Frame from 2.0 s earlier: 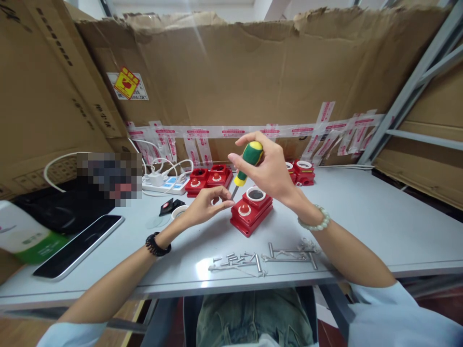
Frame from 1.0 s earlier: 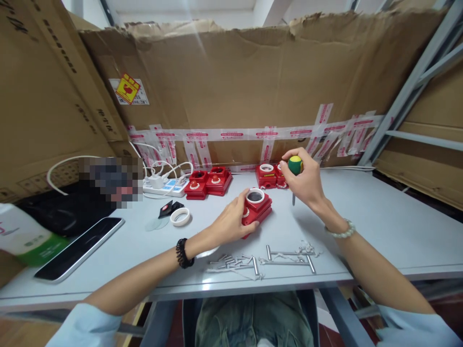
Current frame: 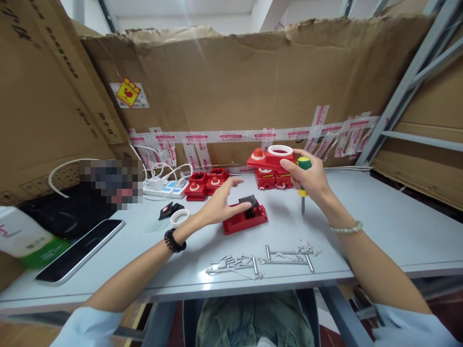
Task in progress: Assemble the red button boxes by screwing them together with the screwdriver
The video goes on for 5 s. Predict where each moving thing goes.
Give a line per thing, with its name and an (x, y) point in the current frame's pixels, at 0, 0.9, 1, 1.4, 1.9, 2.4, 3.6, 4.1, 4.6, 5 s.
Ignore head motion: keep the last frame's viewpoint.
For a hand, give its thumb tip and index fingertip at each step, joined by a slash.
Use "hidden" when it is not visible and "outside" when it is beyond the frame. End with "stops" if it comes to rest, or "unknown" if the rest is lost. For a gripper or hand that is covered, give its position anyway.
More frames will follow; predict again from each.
green and yellow screwdriver: (303, 179) (293, 183) (293, 182) (293, 182) (291, 181) (289, 180) (269, 196) (257, 212) stops
red button box cover: (271, 160) (262, 171) (262, 170) (261, 171) (260, 172) (260, 175) (248, 191) (238, 199) (235, 205) (236, 206)
white plastic ring: (280, 150) (267, 161) (267, 161) (266, 163) (264, 164) (262, 166) (235, 190) (225, 202) (221, 205) (225, 203)
black square insert: (248, 201) (154, 218) (153, 221) (156, 208) (163, 209) stops
clear glass disc: hidden hidden hidden hidden (154, 227) (154, 228) (140, 235) stops
left hand: (250, 204)/(245, 182) (164, 221)/(164, 212) (162, 225)/(162, 213) (164, 213)/(161, 199) (159, 223)/(152, 213) (166, 224)/(158, 212) (236, 205)/(240, 177) (228, 182)/(241, 190) unknown
right hand: (280, 162)/(283, 153) (266, 174)/(274, 159) (266, 175)/(274, 159) (265, 177)/(274, 160) (263, 177)/(273, 160) (262, 179)/(272, 161) (241, 217)/(245, 183) (253, 202)/(234, 193) (250, 208)/(229, 197) (248, 209)/(231, 198)

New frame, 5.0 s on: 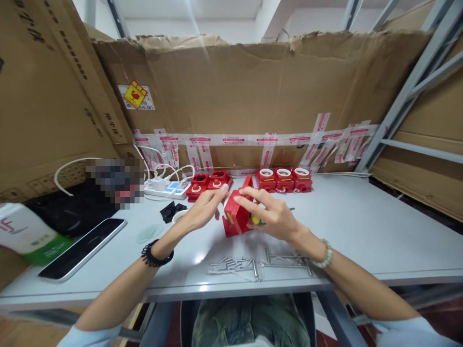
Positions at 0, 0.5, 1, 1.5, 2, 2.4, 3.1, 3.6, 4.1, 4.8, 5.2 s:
green and yellow screwdriver: (257, 218) (263, 210) (269, 205) (269, 203) (266, 208) (270, 203) (267, 206) (264, 209) (273, 202) (284, 196) (272, 198)
red button box cover: (238, 209) (242, 208) (250, 200) (250, 201) (245, 207) (250, 201) (246, 204) (242, 207) (255, 196) (265, 187) (253, 193)
white plastic ring: (228, 206) (232, 203) (239, 197) (239, 198) (234, 202) (239, 199) (236, 201) (233, 201) (215, 191) (165, 237) (164, 238)
left hand: (231, 186)/(231, 204) (236, 197)/(236, 192) (237, 199)/(233, 211) (236, 205)/(237, 186) (232, 191)/(233, 189) (235, 209)/(241, 190) (234, 201)/(236, 185) (233, 197)/(235, 193) (213, 183)/(217, 186) (176, 238)/(173, 229) (249, 217)/(242, 178)
right hand: (249, 213)/(234, 201) (245, 219)/(244, 187) (249, 212)/(251, 181) (248, 216)/(250, 183) (246, 217)/(247, 186) (246, 218)/(250, 184) (247, 218)/(248, 185) (247, 214)/(246, 186) (253, 208)/(260, 178) (258, 199)/(276, 171) (251, 204)/(260, 179)

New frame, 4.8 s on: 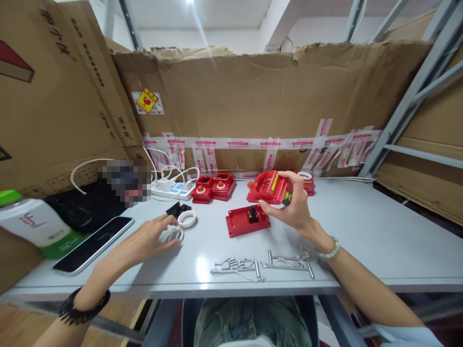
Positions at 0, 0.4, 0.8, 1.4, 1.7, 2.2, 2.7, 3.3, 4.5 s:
green and yellow screwdriver: (287, 199) (275, 200) (283, 192) (272, 208) (261, 195) (255, 179) (275, 185) (267, 207) (268, 205)
red button box cover: (269, 188) (258, 194) (250, 210) (252, 211) (250, 192) (241, 184) stops
red button box base: (248, 221) (248, 221) (248, 221) (255, 225) (249, 202) (238, 195) (243, 194) stops
red button box with white ring: (269, 179) (269, 179) (269, 179) (269, 179) (269, 179) (268, 183) (266, 188) (249, 218) (237, 210)
left hand: (181, 237)/(179, 228) (252, 218)/(246, 180) (251, 226)/(251, 199) (251, 227)/(251, 197) (236, 204)/(234, 184) (235, 207)/(234, 186) (237, 212)/(235, 196) (252, 230)/(254, 197) (240, 219)/(242, 190)
right hand: (261, 201)/(280, 174) (255, 205)/(264, 182) (263, 200)/(266, 179) (263, 225)/(259, 201) (251, 201)/(262, 183) (247, 180)/(258, 170) (265, 188)/(272, 184) (260, 220)/(256, 205) (260, 212)/(258, 217)

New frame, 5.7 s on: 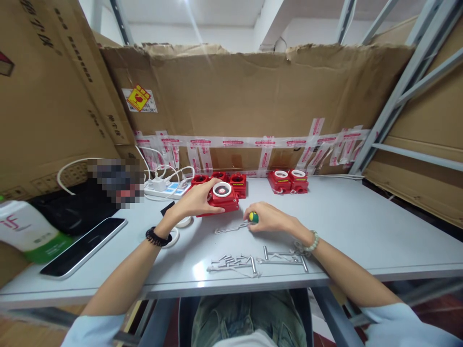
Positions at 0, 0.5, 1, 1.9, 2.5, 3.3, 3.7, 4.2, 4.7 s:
green and yellow screwdriver: (255, 218) (274, 221) (298, 232) (286, 198) (262, 193) (254, 191) stops
red button box with white ring: (221, 198) (224, 203) (228, 209) (234, 218) (236, 220) (236, 220) (236, 220) (233, 225) (232, 222)
small metal hammer with chain: (239, 227) (261, 230) (283, 241) (291, 249) stops
left hand: (224, 210)/(226, 185) (227, 215)/(228, 193) (230, 221)/(233, 197) (238, 234)/(244, 200) (241, 232)/(248, 203) (242, 232)/(248, 204) (241, 233)/(248, 204) (254, 227)/(249, 209) (253, 216)/(250, 213)
right hand: (252, 227)/(245, 223) (278, 232)/(276, 229) (304, 244)/(300, 241) (266, 181)/(276, 192) (258, 161)/(266, 178) (242, 178)/(256, 179) (243, 190)/(241, 178) (244, 184)/(246, 181) (244, 187)/(236, 172)

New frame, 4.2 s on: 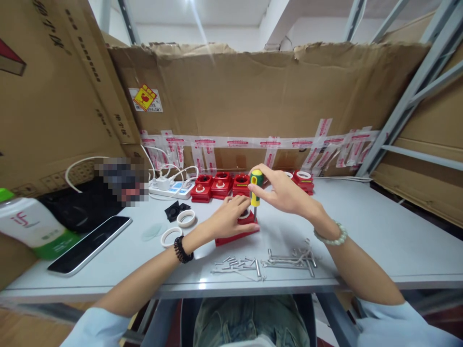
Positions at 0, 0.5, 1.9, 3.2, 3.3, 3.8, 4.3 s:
green and yellow screwdriver: (256, 191) (257, 193) (263, 188) (263, 183) (271, 175) (274, 175) (264, 178)
silver screw: hidden hidden hidden (257, 215) (255, 209) (248, 257) hidden
left hand: (259, 229)/(253, 211) (258, 218)/(255, 214) (263, 214)/(261, 207) (256, 216)/(255, 218) (256, 212)/(256, 214) (247, 262)/(249, 265) (251, 227)/(245, 203)
right hand: (251, 185)/(253, 182) (250, 189)/(242, 173) (250, 185)/(252, 176) (255, 180)/(260, 179) (262, 173)/(267, 172) (264, 170)/(271, 168) (259, 173)/(266, 157)

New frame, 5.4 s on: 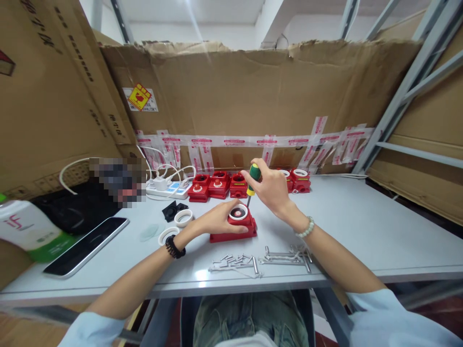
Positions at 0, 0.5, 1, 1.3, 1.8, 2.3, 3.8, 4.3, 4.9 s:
left hand: (248, 231)/(244, 212) (247, 231)/(245, 211) (247, 231)/(246, 209) (251, 203)/(252, 202) (253, 200)/(253, 193) (254, 199)/(251, 196) (256, 199)/(251, 196) (255, 198)/(253, 197) (247, 209)/(244, 209)
right hand: (244, 171)/(251, 165) (240, 175)/(235, 171) (242, 177)/(236, 164) (241, 174)/(239, 166) (242, 175)/(244, 166) (240, 174)/(245, 164) (244, 177)/(245, 168) (243, 175)/(247, 169) (244, 176)/(254, 176)

